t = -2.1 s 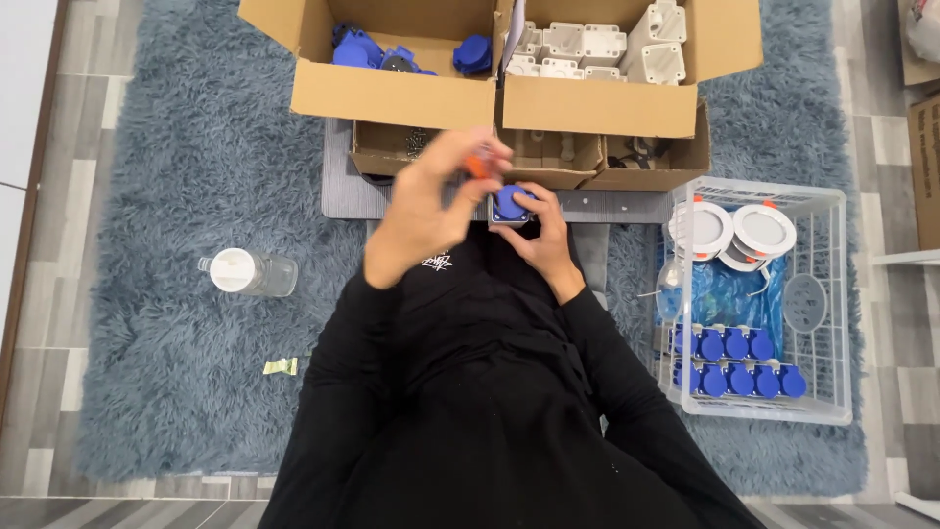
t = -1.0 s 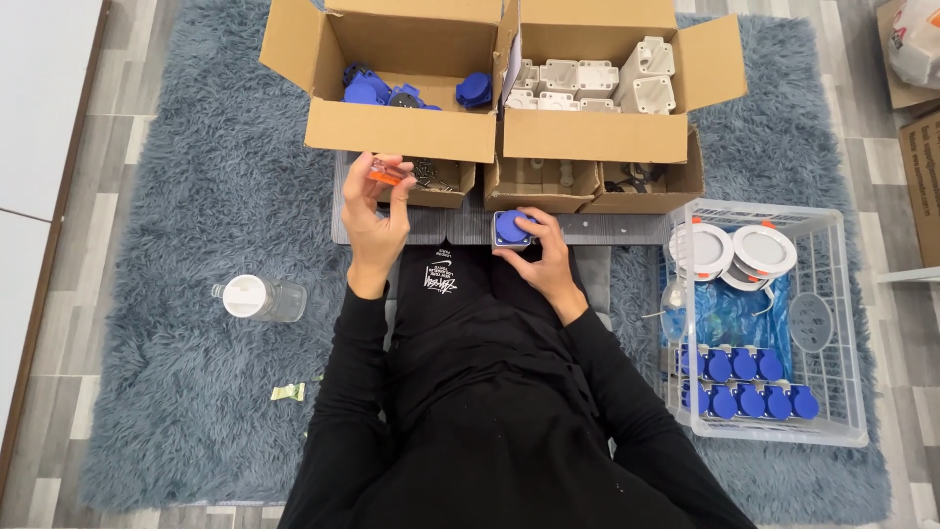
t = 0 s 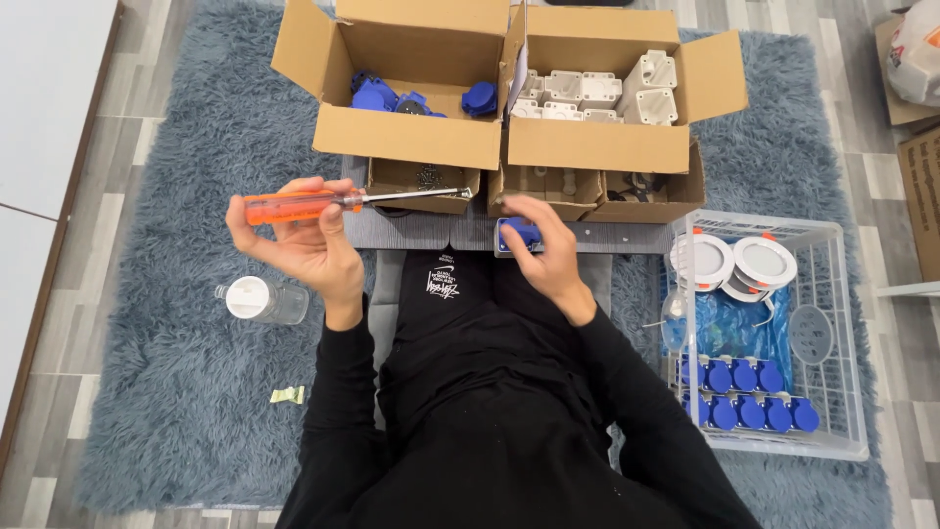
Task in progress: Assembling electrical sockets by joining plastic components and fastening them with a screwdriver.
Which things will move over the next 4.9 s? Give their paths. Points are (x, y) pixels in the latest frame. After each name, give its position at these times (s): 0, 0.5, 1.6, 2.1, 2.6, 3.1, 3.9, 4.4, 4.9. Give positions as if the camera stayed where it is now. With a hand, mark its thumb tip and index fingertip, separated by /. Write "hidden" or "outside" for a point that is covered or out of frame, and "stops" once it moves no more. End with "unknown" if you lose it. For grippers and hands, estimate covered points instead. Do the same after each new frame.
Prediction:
orange-handled screwdriver: (335, 203) (329, 185) (342, 201) (352, 210) (383, 219) (370, 218) (437, 172) (481, 171) (511, 160)
small metal screw: (466, 193) (447, 172) (483, 200) (489, 212) (516, 219) (492, 210) (494, 220) (504, 221) hidden
left hand: (327, 195)/(228, 199) (319, 180)/(227, 182) (321, 199)/(234, 199) (334, 207)/(249, 208) (371, 215)/(285, 206) (366, 212)/(266, 208) (459, 185)/(408, 131) (499, 183)/(470, 132) (532, 179)/(516, 119)
right hand: (500, 226)/(504, 201) (456, 180)/(446, 163) (494, 201)/(495, 191) (494, 213)/(498, 205) (515, 220)/(523, 222) (490, 254)/(499, 241) (502, 250)/(510, 257) stops

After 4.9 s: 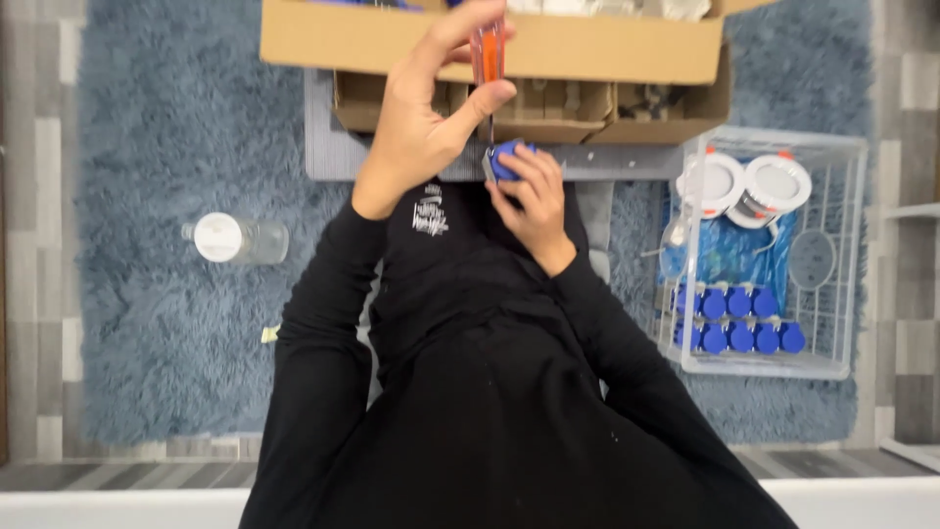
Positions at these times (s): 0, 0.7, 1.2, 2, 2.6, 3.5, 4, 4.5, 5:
orange-handled screwdriver: (491, 68) (496, 68) (505, 77) (505, 89) (506, 81) (514, 90) (517, 89) (509, 91) (511, 95)
left hand: (518, 93)/(496, 8) (525, 81)/(525, 23) (514, 75)/(529, 23) (510, 81)/(547, 34) (529, 95)/(537, 36) (520, 96)/(552, 56) (528, 100)/(546, 52) (510, 90)/(539, 49) (539, 105)/(542, 49)

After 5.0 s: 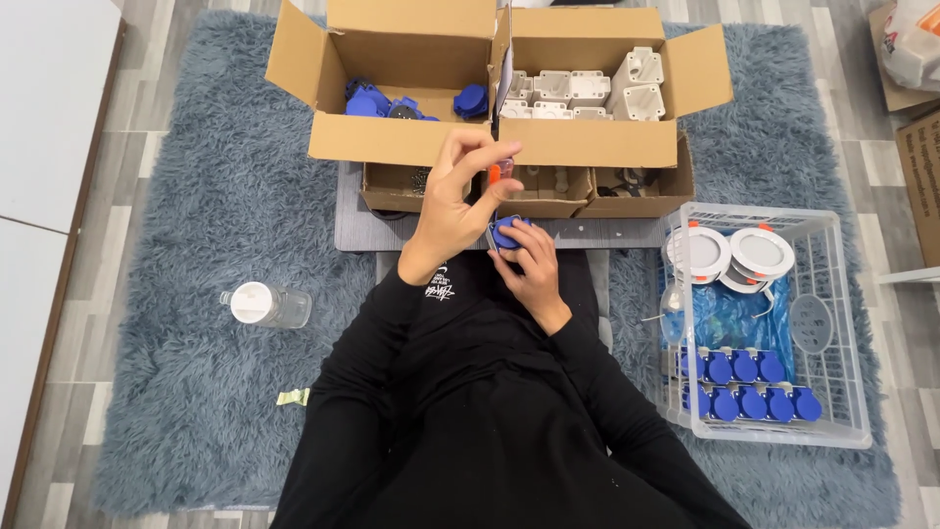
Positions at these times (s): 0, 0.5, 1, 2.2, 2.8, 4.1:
left hand: (521, 180)/(520, 140) (508, 170)/(519, 134) (519, 177)/(517, 129) (522, 178)/(518, 136) (518, 177)/(523, 134) (503, 169)/(519, 133)

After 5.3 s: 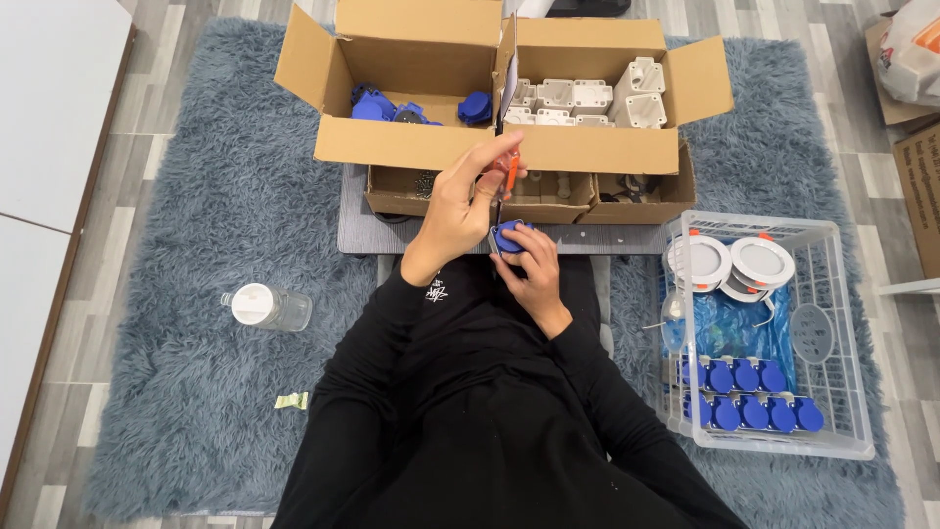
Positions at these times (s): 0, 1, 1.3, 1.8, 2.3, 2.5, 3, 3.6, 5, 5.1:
orange-handled screwdriver: (505, 175) (506, 172) (505, 169) (507, 171) (506, 171) (507, 175) (505, 180) (502, 180) (498, 321) (505, 331)
left hand: (504, 169)/(525, 134) (504, 172)/(524, 136) (514, 177)/(520, 135) (506, 177)/(523, 138) (502, 175)/(519, 131) (529, 188)/(517, 132) (529, 195)/(519, 141) (523, 191)/(513, 142) (497, 324)/(508, 313) (503, 330)/(516, 323)
right hand: (490, 252)/(503, 257) (490, 251)/(502, 256) (490, 251)/(503, 254) (491, 252)/(504, 255) (491, 252)/(504, 256) (491, 252)/(503, 256) (490, 253)/(504, 256) (490, 254)/(503, 257) (497, 258)/(525, 237) (497, 257)/(530, 229)

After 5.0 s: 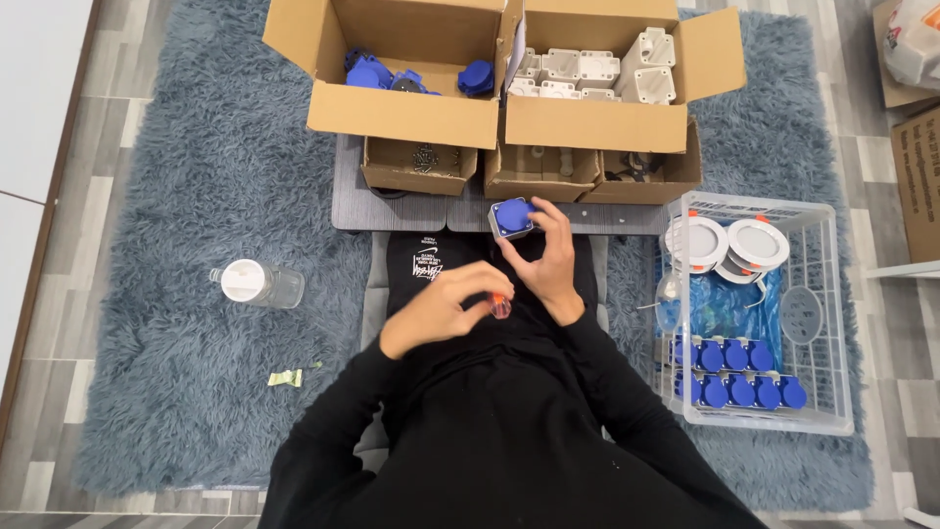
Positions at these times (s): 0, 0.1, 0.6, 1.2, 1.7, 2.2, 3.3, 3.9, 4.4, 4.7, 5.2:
orange-handled screwdriver: (501, 304) (506, 314) (512, 315) (530, 309) hidden hidden hidden hidden hidden hidden hidden
blue and white electrical socket: (511, 217) (514, 218) (514, 227) (516, 268) (509, 277) (513, 274) (508, 279) (509, 280) (512, 285) stops
left hand: (499, 307)/(512, 297) (505, 312)/(519, 306) (516, 338)/(520, 315) (481, 269)/(493, 248) (490, 268)/(497, 247) (494, 279)/(497, 246) (504, 307)/(500, 252) (496, 281)/(501, 254) (506, 299)/(505, 264) (500, 290)/(500, 254) (496, 281)/(508, 267)
right hand: (499, 238)/(529, 217) (499, 237)/(535, 209) (505, 242)/(535, 207) (515, 287)/(541, 244) (508, 294)/(525, 254) (514, 287)/(521, 253) (512, 300)/(521, 258) (508, 305)/(520, 260) (519, 295)/(520, 263) (508, 310)/(519, 258) (507, 314)/(519, 263)

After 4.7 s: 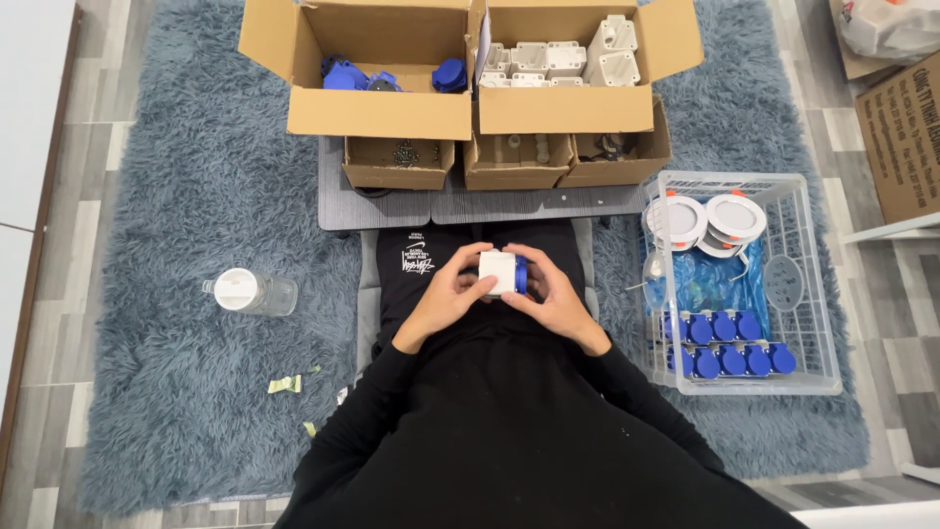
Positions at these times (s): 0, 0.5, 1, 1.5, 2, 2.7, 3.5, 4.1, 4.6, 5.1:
left hand: (493, 280)/(490, 245) (489, 271)/(499, 258) (501, 295)/(499, 258) (508, 302)/(496, 248) (508, 306)/(498, 258) (503, 296)/(496, 262) (493, 285)/(489, 250) (505, 304)/(498, 259) (503, 297)/(492, 253) (501, 297)/(495, 261)
right hand: (503, 299)/(509, 247) (502, 303)/(509, 252) (510, 287)/(510, 253) stops

